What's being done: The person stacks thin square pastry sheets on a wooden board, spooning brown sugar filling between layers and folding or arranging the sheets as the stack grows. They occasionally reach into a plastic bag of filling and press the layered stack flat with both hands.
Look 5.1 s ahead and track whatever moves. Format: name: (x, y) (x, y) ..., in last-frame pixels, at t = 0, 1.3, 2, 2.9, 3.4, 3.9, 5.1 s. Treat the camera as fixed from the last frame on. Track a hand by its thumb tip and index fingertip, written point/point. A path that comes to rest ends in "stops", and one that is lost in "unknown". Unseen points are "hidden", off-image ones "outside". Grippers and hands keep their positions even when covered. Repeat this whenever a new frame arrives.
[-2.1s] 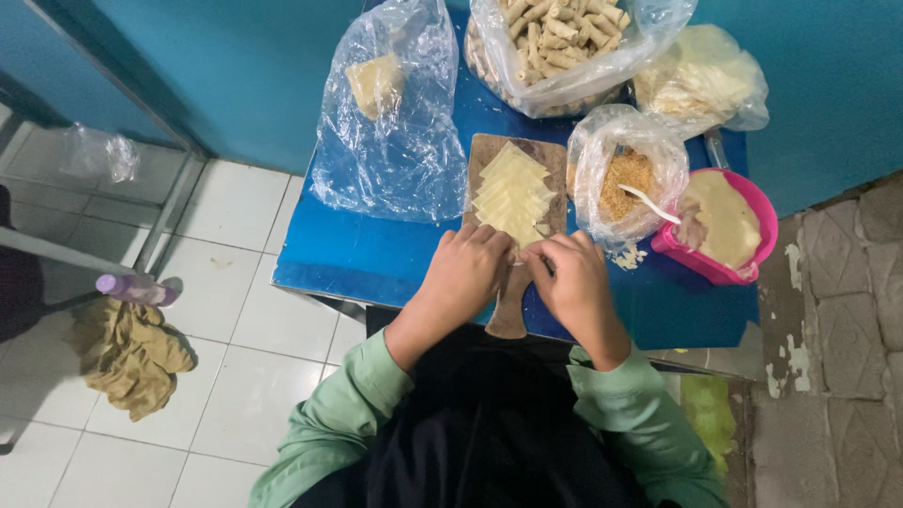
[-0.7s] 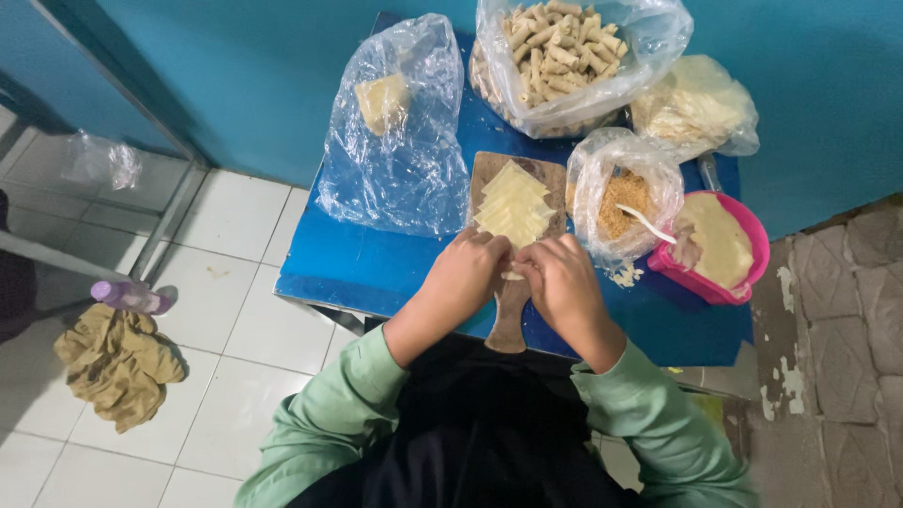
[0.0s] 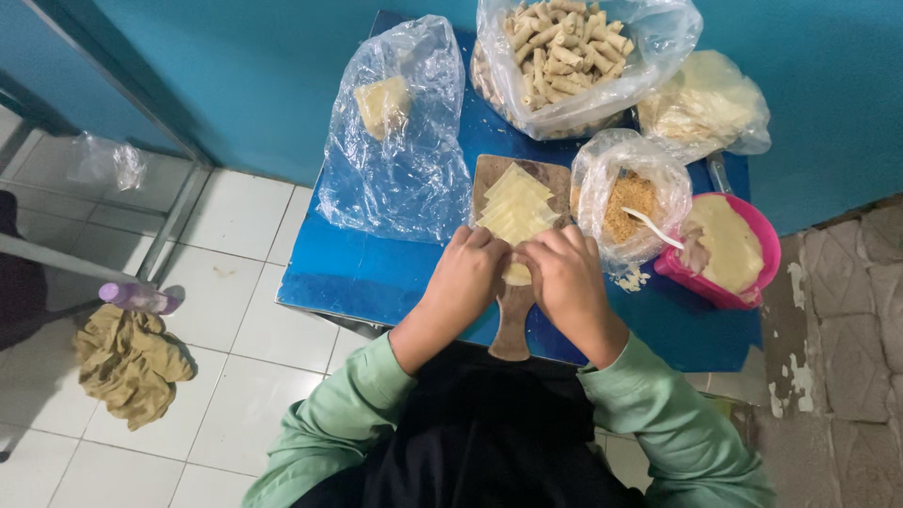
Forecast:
small white plastic spoon: (649, 224) (649, 224) (649, 212) (675, 204) (568, 251) (544, 258) (546, 259)
left hand: (506, 261)/(505, 259) (497, 270)/(482, 260) (499, 270)/(483, 266) (496, 267)/(481, 267) (490, 264)/(478, 256) (486, 263)/(478, 257) (498, 263)/(490, 254)
right hand: (520, 258)/(517, 249) (641, 161)/(657, 121) (652, 225)/(657, 209) (718, 197)/(700, 200) (604, 247)/(587, 245) (577, 268)/(567, 258) (582, 275)/(574, 264)

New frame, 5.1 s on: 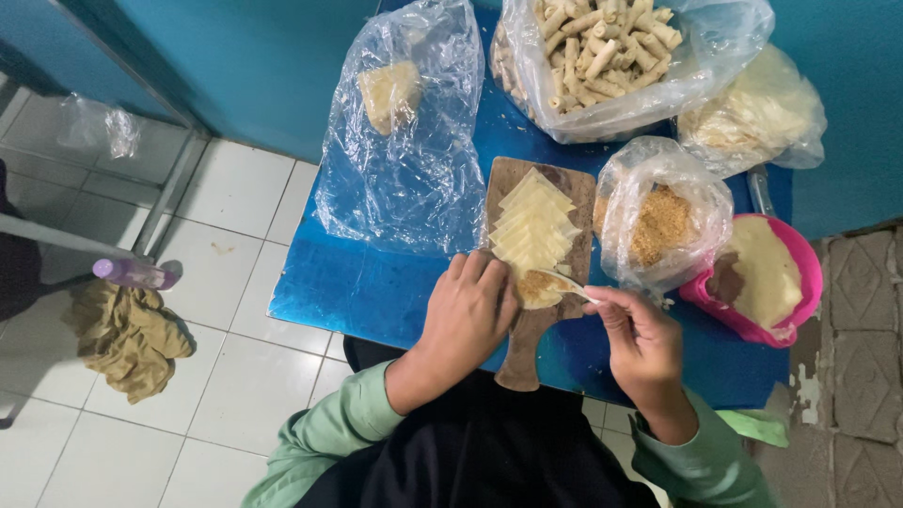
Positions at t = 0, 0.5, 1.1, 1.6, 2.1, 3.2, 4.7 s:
small white plastic spoon: (564, 282) (583, 284) (696, 253) stops
thin square pastry sheet: (536, 288) (537, 288) (546, 286) (540, 285) (535, 288) (536, 290) (529, 269)
left hand: (511, 287)/(504, 276) (518, 290)/(515, 280) (523, 301)/(538, 263) (524, 284)/(528, 264) (519, 287)/(525, 265) (515, 302)/(520, 284) (510, 279)/(520, 272)
right hand: (603, 304)/(594, 290) (633, 292)/(614, 285) (694, 277)/(744, 247) (547, 300)/(559, 291) (556, 294)/(563, 282) (546, 294)/(546, 285) (544, 276)/(538, 270)

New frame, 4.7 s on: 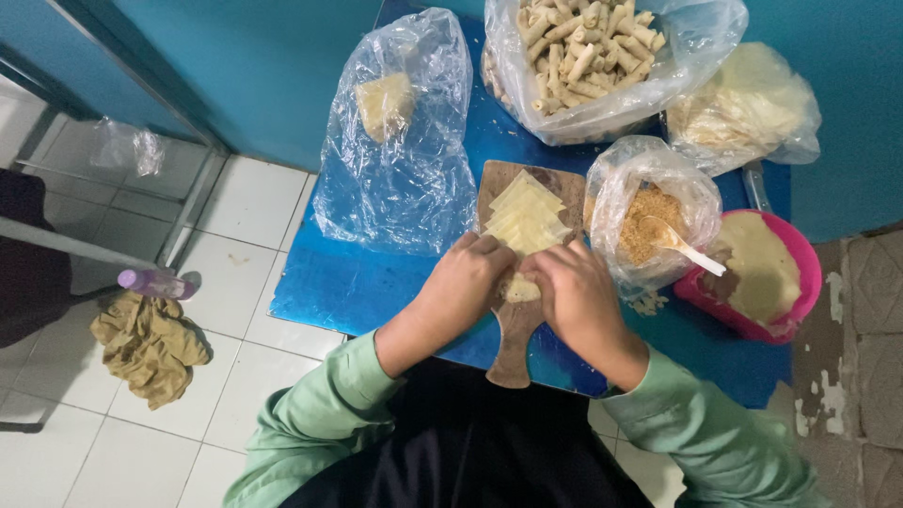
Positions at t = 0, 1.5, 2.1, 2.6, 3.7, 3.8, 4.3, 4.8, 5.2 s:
small white plastic spoon: (684, 248) (684, 248) (684, 248) (685, 248) (580, 266) (568, 270) (569, 271) (690, 251) (682, 249)
thin square pastry sheet: (519, 268) (506, 247) hidden hidden hidden hidden hidden hidden hidden
thin square pastry sheet: (521, 288) (521, 288) (521, 288) (521, 288) (521, 288) (521, 288) (521, 288) (534, 278) (541, 278)
left hand: (499, 278)/(508, 271) (492, 280)/(493, 255) (495, 275)/(486, 265) (496, 275)/(486, 271) (492, 274)/(481, 271) (494, 280)/(478, 277) (499, 278)/(486, 273) (519, 283)/(519, 264) (522, 279)/(530, 259)
right hand: (532, 273)/(526, 268) (530, 257)/(515, 239) (675, 122)/(677, 83) (679, 260)/(702, 235) (617, 267)/(603, 262) (594, 272)/(584, 264) (598, 278)/(590, 269) (701, 244)/(711, 239) (553, 289)/(563, 283)

